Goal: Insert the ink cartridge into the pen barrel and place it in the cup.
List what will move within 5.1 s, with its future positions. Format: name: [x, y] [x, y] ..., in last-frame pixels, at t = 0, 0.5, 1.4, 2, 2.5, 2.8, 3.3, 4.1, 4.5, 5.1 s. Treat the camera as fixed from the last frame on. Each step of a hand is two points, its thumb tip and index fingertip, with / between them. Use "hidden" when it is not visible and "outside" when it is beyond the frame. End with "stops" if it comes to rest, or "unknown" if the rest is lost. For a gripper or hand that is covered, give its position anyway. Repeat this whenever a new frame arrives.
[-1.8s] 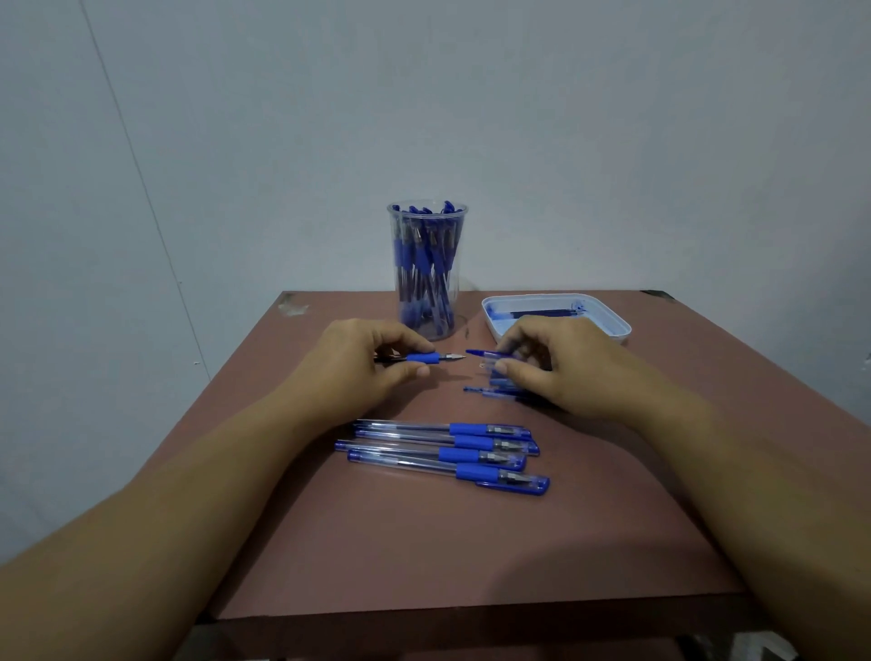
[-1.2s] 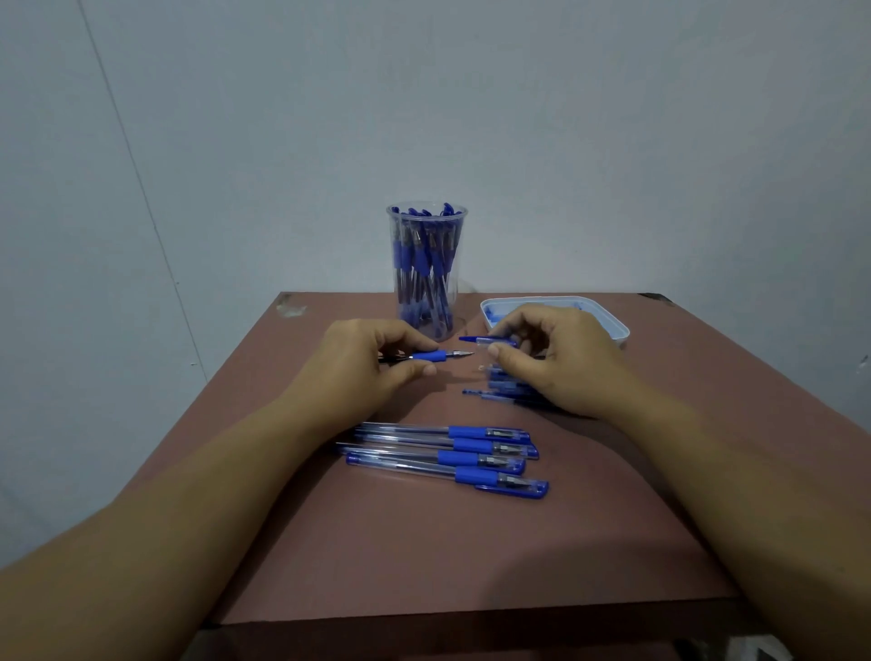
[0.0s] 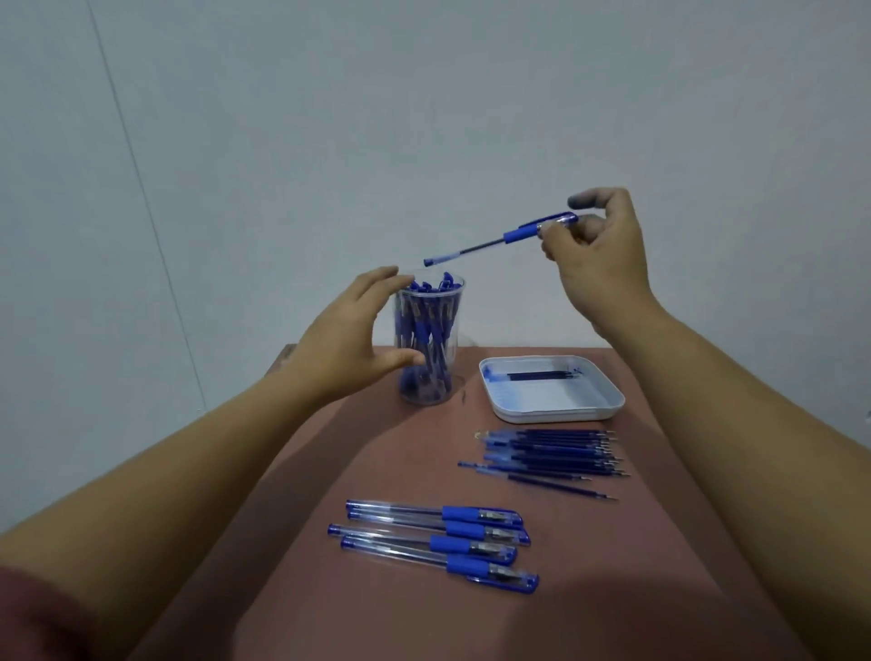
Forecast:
blue gel pen: [501, 240] [431, 332] hidden hidden hidden hidden hidden hidden hidden hidden
blue gel pen: [435, 511] [435, 511] [435, 511] [434, 453] [428, 446] [436, 446] [408, 438] [412, 446] stops
clear pen cap with blue clip: [501, 518] [501, 518] [501, 518] [495, 451] [490, 440] [494, 438] [493, 452] [478, 497] stops
small metal pen tip: hidden hidden hidden hidden hidden hidden [459, 431] [463, 448] stops
left hand: [421, 357]/[408, 275] [417, 349]/[412, 281] [474, 591]/[457, 462] [460, 475]/[453, 442] [454, 454]/[463, 428] [451, 448]/[471, 425] [428, 440]/[449, 416] [438, 457]/[449, 440] stops
right hand: [548, 222]/[568, 205] [444, 280]/[440, 280] [483, 500]/[481, 496] [482, 450]/[480, 446] [479, 439]/[479, 437] [487, 438]/[484, 440] [500, 451]/[506, 452] [466, 449]/[459, 447] [472, 445]/[464, 432] [460, 461]/[459, 441]

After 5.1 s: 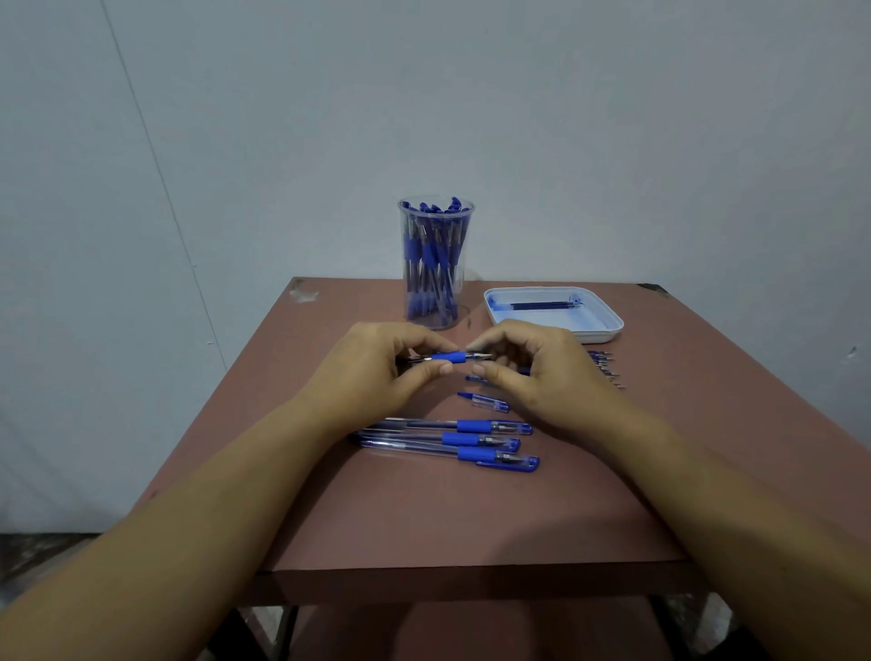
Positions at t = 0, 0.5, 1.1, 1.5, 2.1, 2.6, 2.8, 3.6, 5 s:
blue gel pen: [425, 358] [424, 359] [423, 358] [424, 356] [421, 358] [404, 354] [407, 355] [416, 361] [391, 353]
small metal pen tip: [476, 356] [470, 356] [473, 356] [469, 354] [470, 356] [488, 383] [481, 387] stops
blue ink cartridge: hidden hidden hidden hidden hidden [450, 351] [455, 352] [463, 359] [545, 356]
left hand: [450, 365]/[460, 352] [450, 364]/[459, 351] [451, 365]/[457, 352] [448, 362]/[446, 349] [446, 361]/[444, 348] [428, 357]/[431, 346] [430, 358]/[433, 349] [441, 366]/[443, 357] [421, 356]/[423, 352]
right hand: [469, 369]/[467, 352] [472, 355]/[469, 345] [471, 363]/[468, 354] [473, 350]/[464, 340] [472, 355]/[469, 351] [494, 378]/[479, 383] [487, 381]/[466, 385] [473, 361]/[468, 358] [550, 302]/[540, 300]

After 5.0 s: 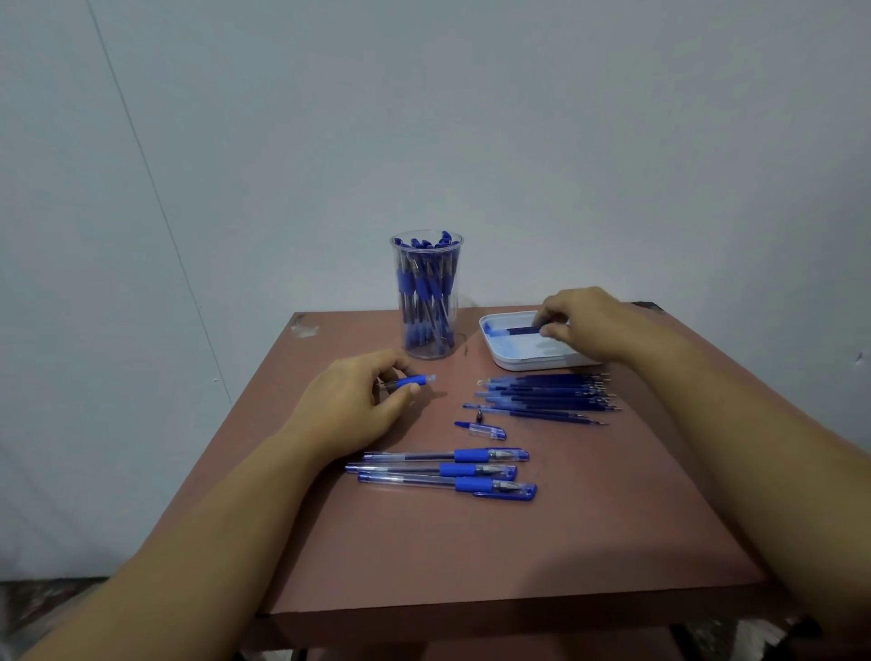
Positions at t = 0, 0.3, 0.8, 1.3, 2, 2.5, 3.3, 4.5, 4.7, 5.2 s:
blue gel pen: [388, 386] [391, 383] [390, 382] [400, 387] [403, 390] [410, 399] [406, 392] [413, 393] stops
small metal pen tip: [479, 416] [479, 416] [479, 416] [479, 416] [479, 416] [479, 416] [479, 416] [469, 389] stops
blue ink cartridge: [525, 330] [523, 329] [524, 326] [516, 379] [496, 390] [465, 401] [454, 393] hidden hidden hidden
left hand: [417, 387]/[419, 383] [415, 385]/[418, 377] [417, 386]/[422, 382] [427, 391]/[431, 381] [434, 394]/[436, 387] [440, 403]/[440, 397] [437, 396]/[439, 390] [443, 396]/[443, 387] stops
right hand: [543, 326]/[533, 325] [531, 334]/[518, 324] [527, 326]/[527, 329] [513, 387]/[509, 387] [501, 394]/[492, 391] [477, 402]/[465, 394] [489, 390]/[482, 387] [470, 397]/[463, 383] [464, 392]/[462, 389] [464, 403]/[460, 379]

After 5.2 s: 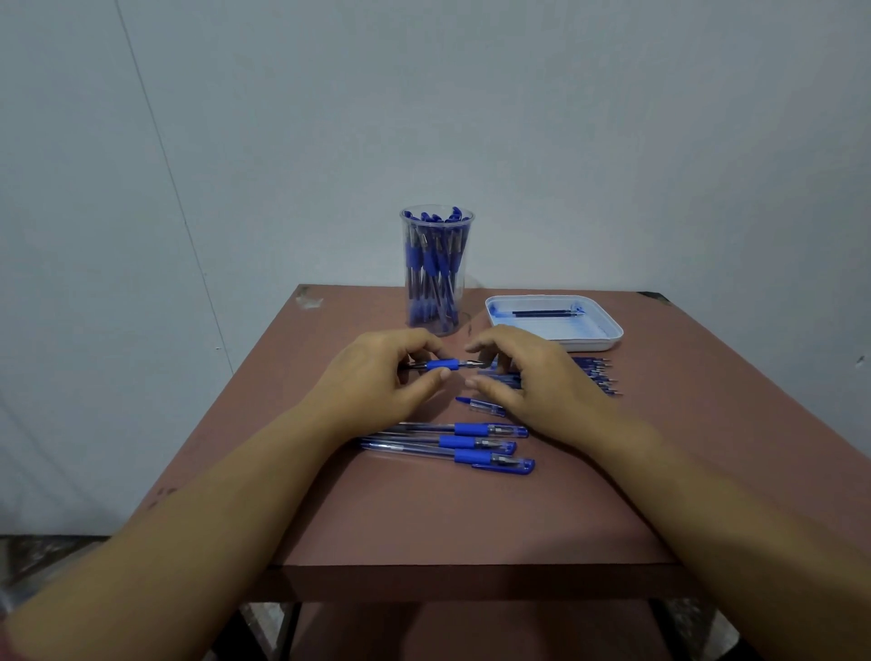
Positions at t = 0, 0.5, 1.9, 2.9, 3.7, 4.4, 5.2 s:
blue gel pen: [419, 365] [419, 366] [409, 359] [414, 358] [430, 353] [504, 185] [437, 265]
clear pen cap with blue clip: [482, 405] [482, 405] [479, 403] [492, 346] [490, 347] [554, 161] hidden
left hand: [447, 369]/[450, 360] [447, 372]/[450, 364] [429, 365]/[439, 354] [436, 367]/[439, 354] [450, 359]/[450, 343] [433, 270]/[427, 213] [430, 274]/[424, 213]
right hand: [467, 378]/[464, 354] [468, 370]/[468, 365] [481, 410]/[486, 401] [505, 348]/[497, 341] [475, 353]/[471, 348] [538, 169]/[564, 150] [454, 232]/[450, 206]

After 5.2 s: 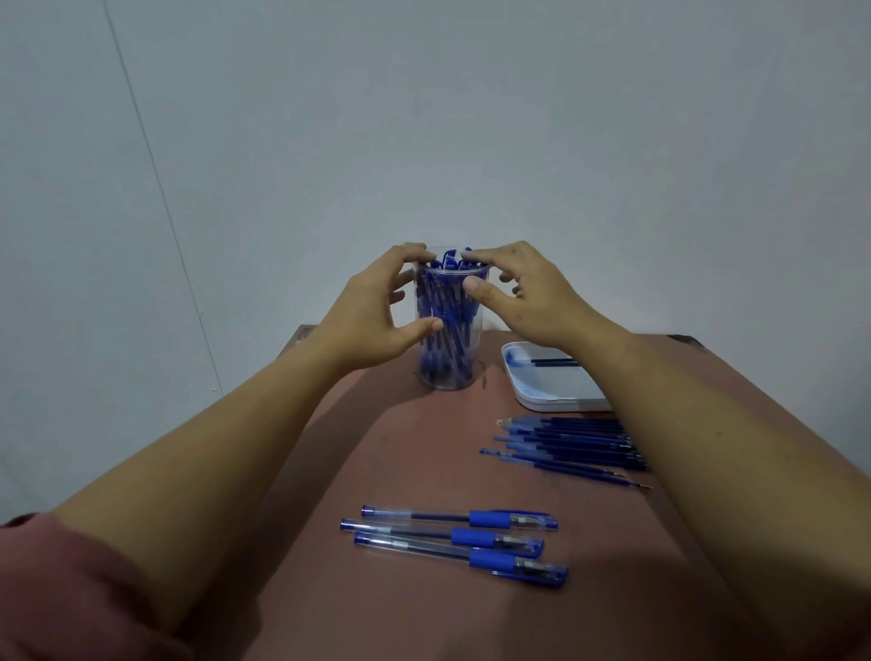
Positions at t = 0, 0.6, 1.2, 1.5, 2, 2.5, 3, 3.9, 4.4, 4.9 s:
blue gel pen: [460, 517] [460, 517] [461, 515] [467, 476] [455, 429] [443, 438] [434, 448] stops
clear pen cap with blue clip: [533, 521] [533, 521] [528, 511] [533, 454] [532, 419] [544, 420] [501, 499] [509, 501] stops
small metal pen tip: hidden hidden hidden hidden hidden [499, 429] [497, 448] stops
left hand: [441, 325]/[435, 258] [497, 549]/[489, 442] [511, 570]/[493, 456] [513, 560]/[488, 457] [482, 432]/[503, 411] [449, 439]/[480, 417] [463, 461]/[475, 441] stops
right hand: [469, 279]/[464, 249] [514, 456]/[507, 440] [515, 513]/[508, 502] [516, 459]/[512, 453] [521, 426]/[521, 419] [549, 421]/[551, 421] [508, 509]/[505, 489] [493, 450]/[494, 446] [490, 462]/[503, 443] [495, 443]/[497, 449]

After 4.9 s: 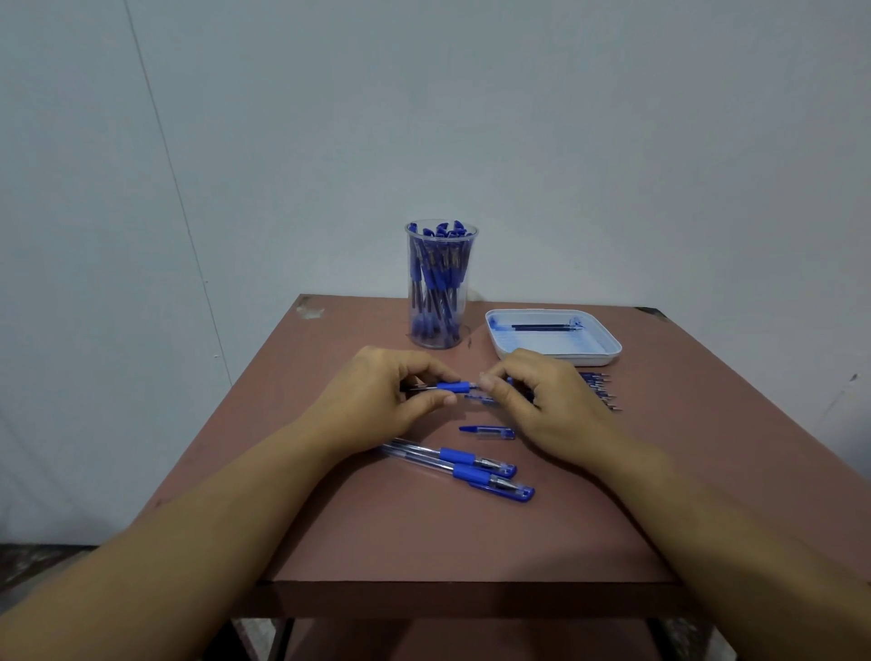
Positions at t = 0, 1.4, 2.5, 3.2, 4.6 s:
blue gel pen: [429, 387] [414, 384] [419, 388] [411, 382] [408, 380]
small metal pen tip: [480, 386] [483, 414] stops
blue ink cartridge: hidden [459, 383] [484, 387] [536, 375] [542, 376]
left hand: [453, 398]/[461, 381] [439, 392]/[445, 376] [446, 397]/[450, 380] [434, 390]/[442, 377] [433, 388]/[437, 374]
right hand: [477, 379]/[479, 388] [487, 411]/[462, 412] [498, 394]/[491, 382] [541, 380]/[534, 375] [529, 334]/[526, 334]

